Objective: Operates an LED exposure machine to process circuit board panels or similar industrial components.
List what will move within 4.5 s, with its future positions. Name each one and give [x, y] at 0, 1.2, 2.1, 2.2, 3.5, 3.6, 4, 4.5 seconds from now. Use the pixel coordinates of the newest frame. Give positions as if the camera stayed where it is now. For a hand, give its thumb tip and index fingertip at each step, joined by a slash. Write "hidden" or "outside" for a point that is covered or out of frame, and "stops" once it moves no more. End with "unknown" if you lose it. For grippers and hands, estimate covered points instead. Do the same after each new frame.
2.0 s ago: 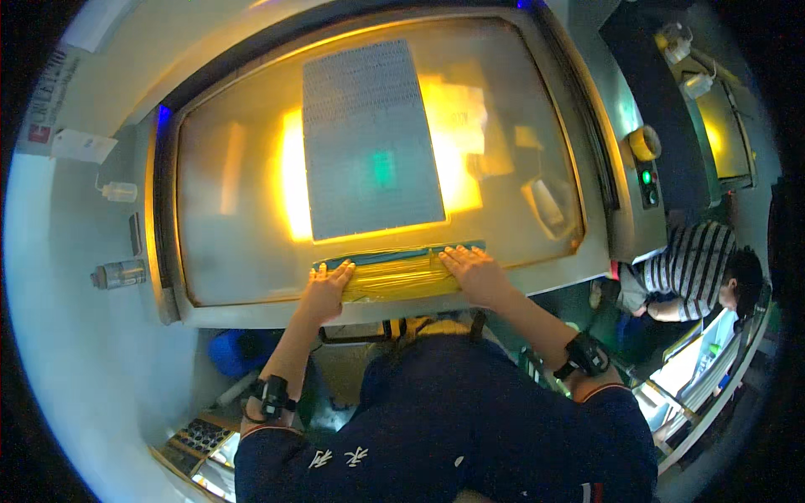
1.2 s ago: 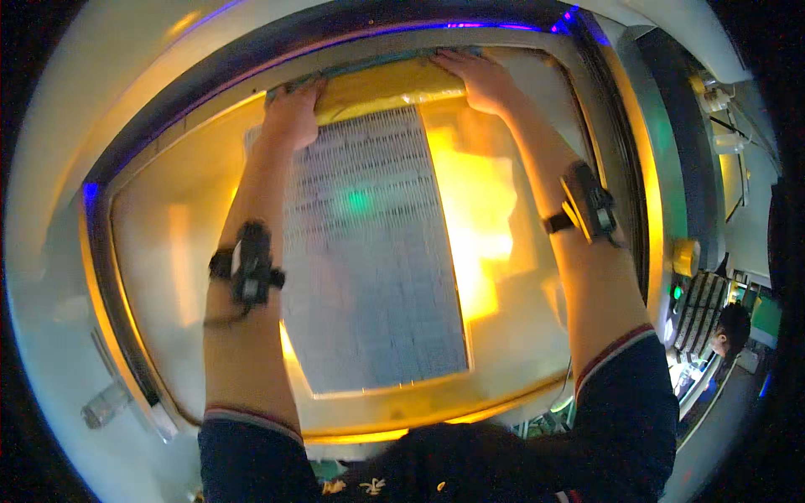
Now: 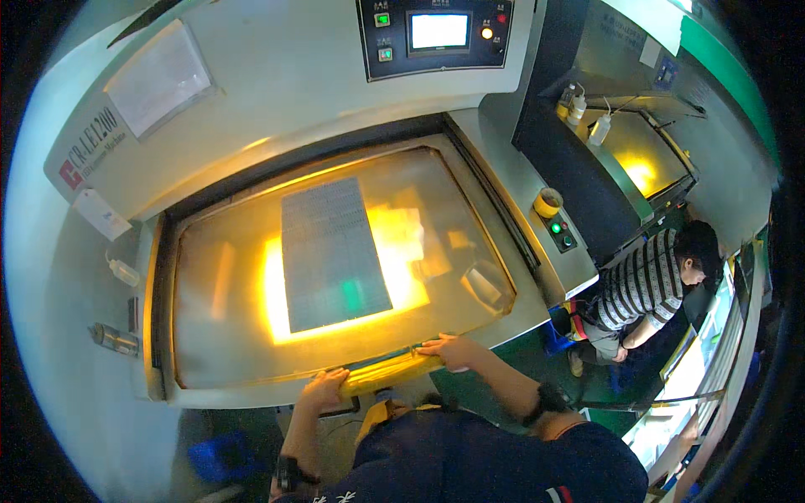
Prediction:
yellow squeegee with blue edge: [382, 371] [348, 356] stops
exposure frame lid with black handle: [342, 270] [342, 270] [342, 270] [342, 270] [290, 264] [294, 249] [272, 245] hidden
left hand: [337, 394]/[347, 374] [365, 435]/[359, 430] [328, 427]/[327, 422] [321, 422]/[321, 420] [203, 316]/[200, 304] [213, 305]/[210, 298] [295, 380]/[297, 369] [284, 349]/[280, 335]
right hand: [446, 363]/[420, 347] [549, 255]/[559, 235] [456, 387]/[456, 377] [447, 404]/[445, 397] [266, 376]/[267, 367] [271, 385]/[274, 377] [303, 405]/[306, 395] [365, 409]/[365, 397]

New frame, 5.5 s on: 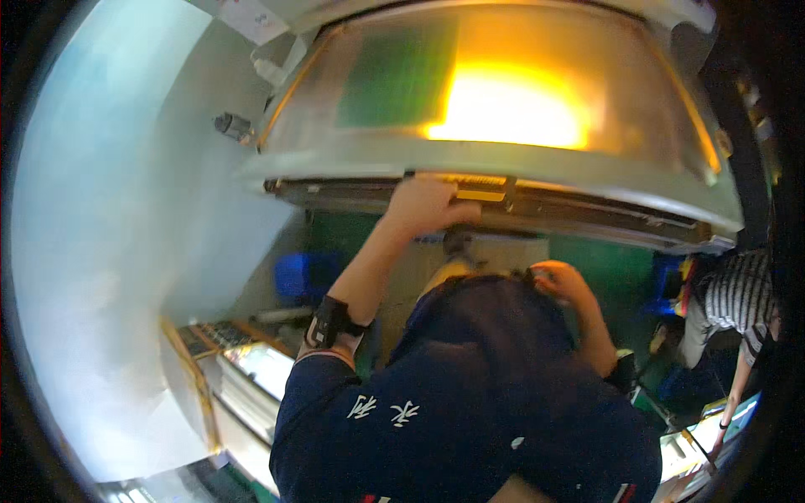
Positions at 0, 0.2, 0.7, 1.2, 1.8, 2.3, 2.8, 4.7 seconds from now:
green circuit board panel: [398, 75] [398, 75] [398, 75] [369, 68] [387, 108] [394, 415] [336, 442] [363, 459]
exposure frame lid with black handle: [484, 94] [481, 72] [431, 12] [317, 21] stops
left hand: [476, 210]/[442, 203] [456, 144]/[428, 146] [408, 85]/[393, 54] [360, 163]/[346, 142] [346, 170]/[339, 146] [365, 144]/[361, 126] [362, 143]/[362, 126] [369, 152]/[366, 136]
right hand: [537, 279]/[534, 266] [535, 279]/[532, 267] [499, 214]/[494, 207] [477, 124]/[488, 124] [461, 202]/[462, 212] [350, 388]/[360, 381] [359, 400]/[367, 395] unknown

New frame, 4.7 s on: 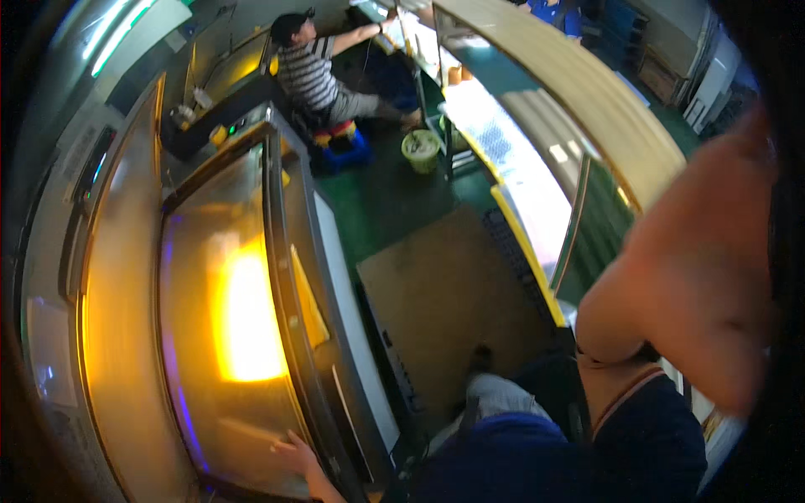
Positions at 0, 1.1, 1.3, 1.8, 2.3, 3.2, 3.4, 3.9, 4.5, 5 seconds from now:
left hand: [292, 431]/[279, 439] [328, 416]/[297, 399] [327, 416]/[300, 401] [328, 414]/[303, 400] [321, 422]/[301, 404] [316, 426]/[299, 405] stops

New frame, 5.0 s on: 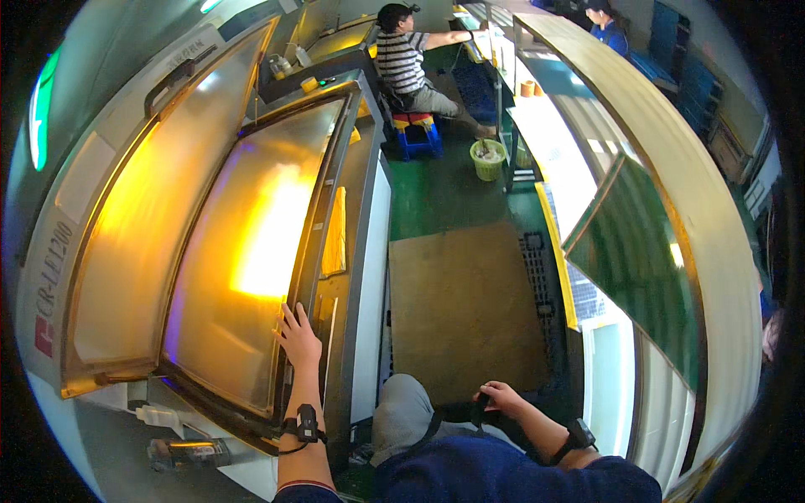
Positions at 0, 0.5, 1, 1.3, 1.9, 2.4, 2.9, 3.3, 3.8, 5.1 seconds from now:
exposure frame lid with black handle: [148, 214] [148, 214] [148, 214] [148, 214] [148, 214] [148, 214] [148, 214] [188, 132] [249, 166] [248, 229]
right hand: [480, 390]/[480, 393] [468, 402]/[471, 393] [438, 349]/[463, 351] [383, 337]/[390, 338] [365, 219]/[363, 233] [393, 191]/[384, 198] [397, 175]/[399, 175] [367, 162]/[368, 170] [396, 76]/[396, 80] [336, 90]/[337, 89]

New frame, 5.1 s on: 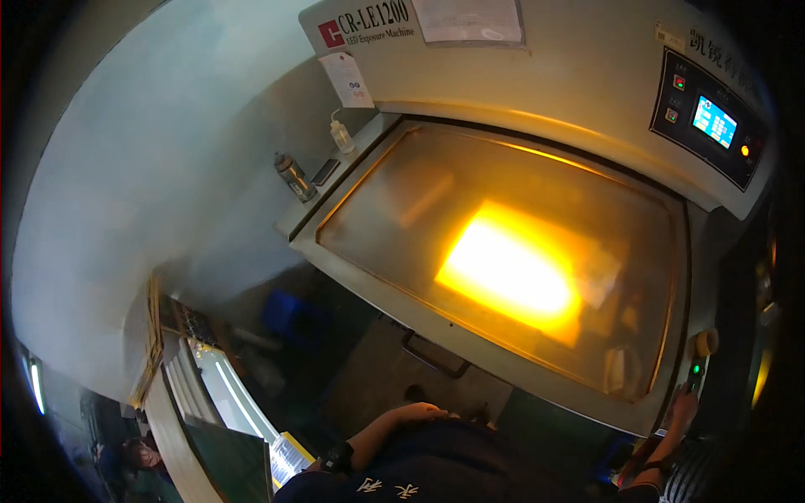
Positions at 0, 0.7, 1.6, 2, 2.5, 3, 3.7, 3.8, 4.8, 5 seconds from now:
exposure frame lid with black handle: hidden hidden hidden hidden hidden [531, 207] [482, 244] [481, 244] [512, 171] [504, 155]
left hand: [444, 412]/[444, 414] [407, 344]/[435, 321] [352, 301]/[369, 304] [369, 298]/[371, 317] [385, 303]/[391, 303] [382, 326]/[397, 317] [366, 325]/[379, 310] [366, 321]/[382, 308] [333, 153]/[354, 148] [329, 137]/[350, 133]
right hand: [689, 384]/[693, 384] [424, 385]/[422, 378] [382, 283]/[370, 291] [378, 322]/[380, 312] [452, 341]/[452, 326] [456, 277]/[469, 260] [420, 346]/[440, 354] [418, 344]/[439, 353] [544, 330]/[570, 330] [546, 323]/[568, 323]

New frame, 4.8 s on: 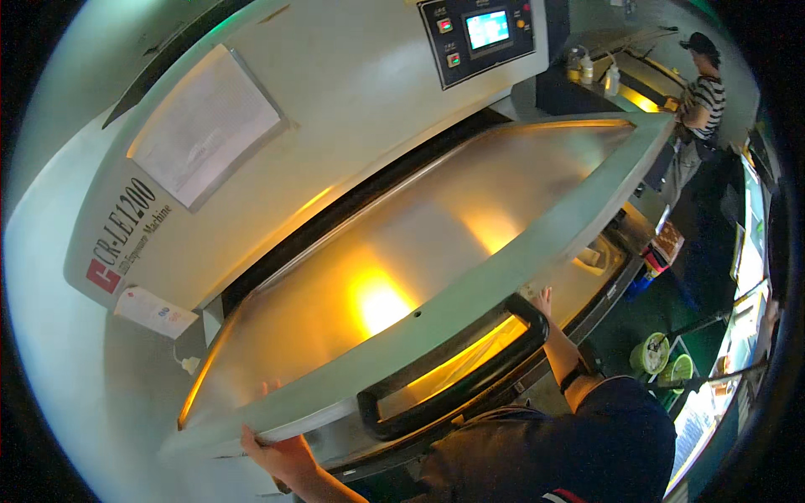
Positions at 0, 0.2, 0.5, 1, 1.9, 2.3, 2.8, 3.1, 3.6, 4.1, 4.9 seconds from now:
gray circuit board panel: [434, 258] [440, 272] [448, 294] [462, 331] [633, 468] [687, 459] [701, 454] stops
exposure frame lid with black handle: [409, 258] [391, 254] [368, 269] [368, 290] [455, 207] stops
left hand: [241, 426]/[245, 396] [220, 419]/[226, 388] [219, 418]/[234, 382] [310, 408]/[301, 373] [459, 422]/[464, 422] [448, 469]/[445, 468] [464, 459]/[463, 458] [450, 446]/[447, 449] outside/[464, 498] outside [461, 413]/[461, 417]
right hand: [517, 306]/[530, 282] [509, 300]/[521, 279] [515, 293]/[525, 276] [508, 308]/[518, 296] [586, 499]/[578, 493] [647, 478]/[643, 473] [645, 467]/[640, 465] [458, 489]/[462, 482] outside/[435, 493] outside unknown

